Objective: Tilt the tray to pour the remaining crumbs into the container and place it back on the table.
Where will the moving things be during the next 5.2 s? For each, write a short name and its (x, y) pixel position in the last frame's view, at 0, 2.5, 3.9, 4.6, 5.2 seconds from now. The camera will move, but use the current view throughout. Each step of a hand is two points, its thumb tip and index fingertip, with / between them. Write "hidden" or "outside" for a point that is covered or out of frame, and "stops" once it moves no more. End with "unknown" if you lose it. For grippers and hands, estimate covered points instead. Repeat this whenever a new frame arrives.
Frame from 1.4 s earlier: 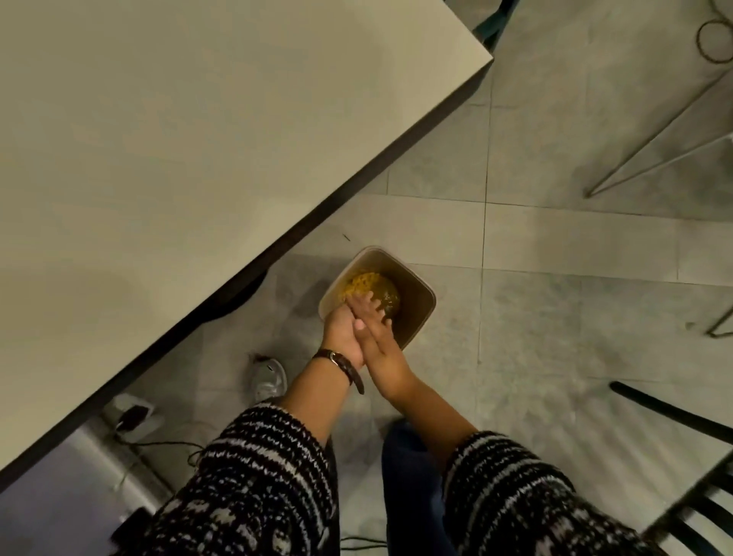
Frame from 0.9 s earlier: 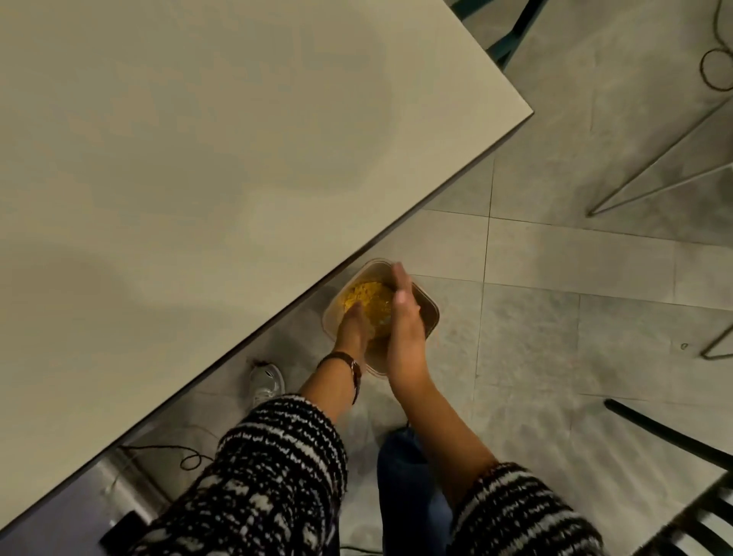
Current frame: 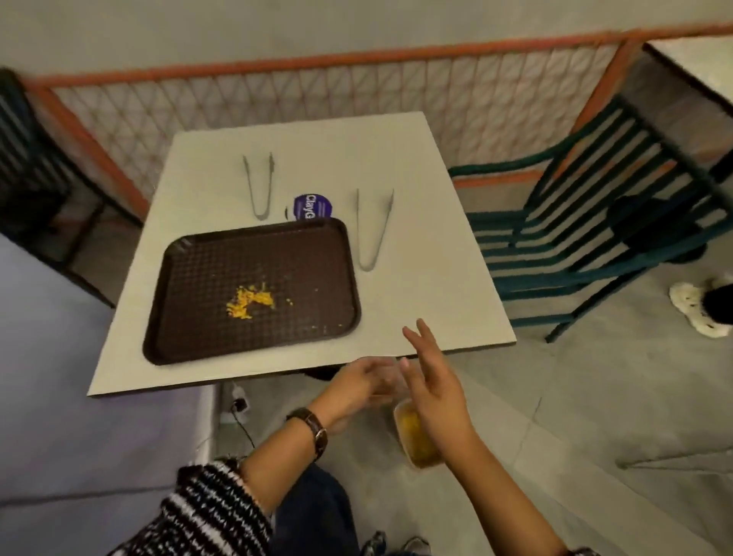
brown plastic tray: (254, 290) (254, 290) (321, 434) (399, 513) (396, 466)
left hand: (396, 378)/(400, 366) (136, 226)/(174, 240) (174, 482)/(203, 480) (318, 540)/(322, 554) (359, 455)/(362, 476)
right hand: (398, 361)/(401, 327) (137, 272)/(146, 237) (377, 525)/(364, 521) outside (451, 553)/(445, 535)

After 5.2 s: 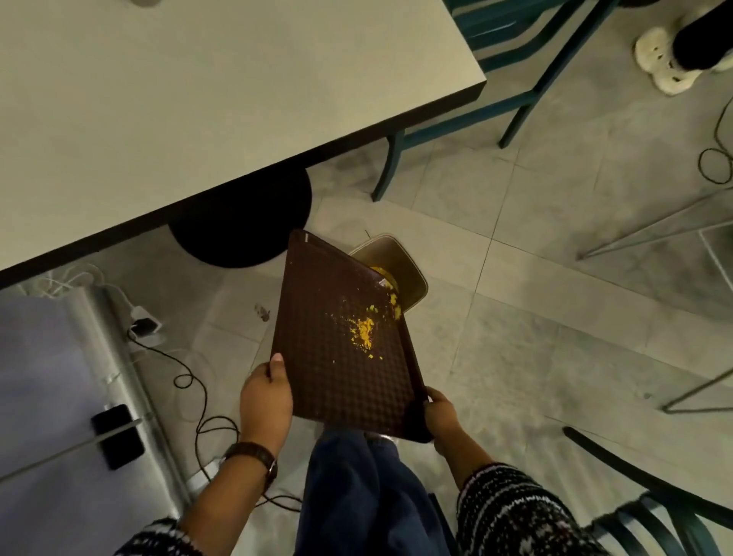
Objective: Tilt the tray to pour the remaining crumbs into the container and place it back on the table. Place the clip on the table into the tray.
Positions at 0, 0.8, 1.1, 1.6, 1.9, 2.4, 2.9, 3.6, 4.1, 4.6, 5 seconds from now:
brown plastic tray: (346, 338) (377, 327) (403, 306) (406, 278) (404, 277) (404, 273) (378, 348) hidden outside outside outside
left hand: (273, 350)/(289, 374) (319, 365)/(312, 354) (378, 344)/(354, 331) (383, 294)/(379, 294) (393, 296)/(393, 294) (367, 276)/(378, 284) (284, 454)/(320, 453) unknown
right hand: (428, 408)/(419, 390) (486, 322)/(469, 319) (510, 291)/(489, 294) (498, 264)/(492, 264) (510, 252)/(496, 263) (493, 281)/(494, 281) (499, 271)/(494, 287) unknown

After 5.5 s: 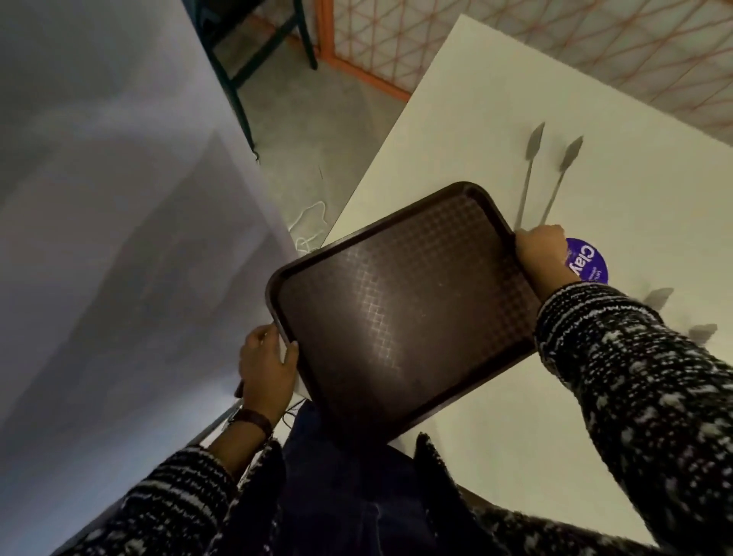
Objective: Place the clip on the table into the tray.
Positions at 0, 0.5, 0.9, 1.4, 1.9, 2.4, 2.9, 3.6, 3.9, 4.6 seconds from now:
brown plastic tray: (403, 312) (418, 299) (449, 253) (469, 237) (528, 197) (550, 163) stops
metal tongs: (545, 189) (568, 238) (596, 245) (614, 264) (584, 212) (510, 142) (509, 131) (503, 137) stops
left hand: (293, 342)/(282, 332) (305, 292)/(304, 262) (338, 237)/(321, 211) (405, 304)/(357, 232) (454, 242)/(421, 161) (476, 197)/(442, 127) (474, 192)/(443, 120) (465, 194)/(442, 124) (488, 188)/(492, 148) (518, 230)/(534, 223)
right hand: (527, 233)/(536, 239) (560, 288)/(588, 288) (579, 288)/(598, 296) (592, 303)/(614, 311) (565, 251)/(588, 257) (504, 182)/(525, 184) (490, 168)/(516, 171) (495, 157)/(520, 164) (584, 287)/(610, 278) (627, 341)/(670, 358)

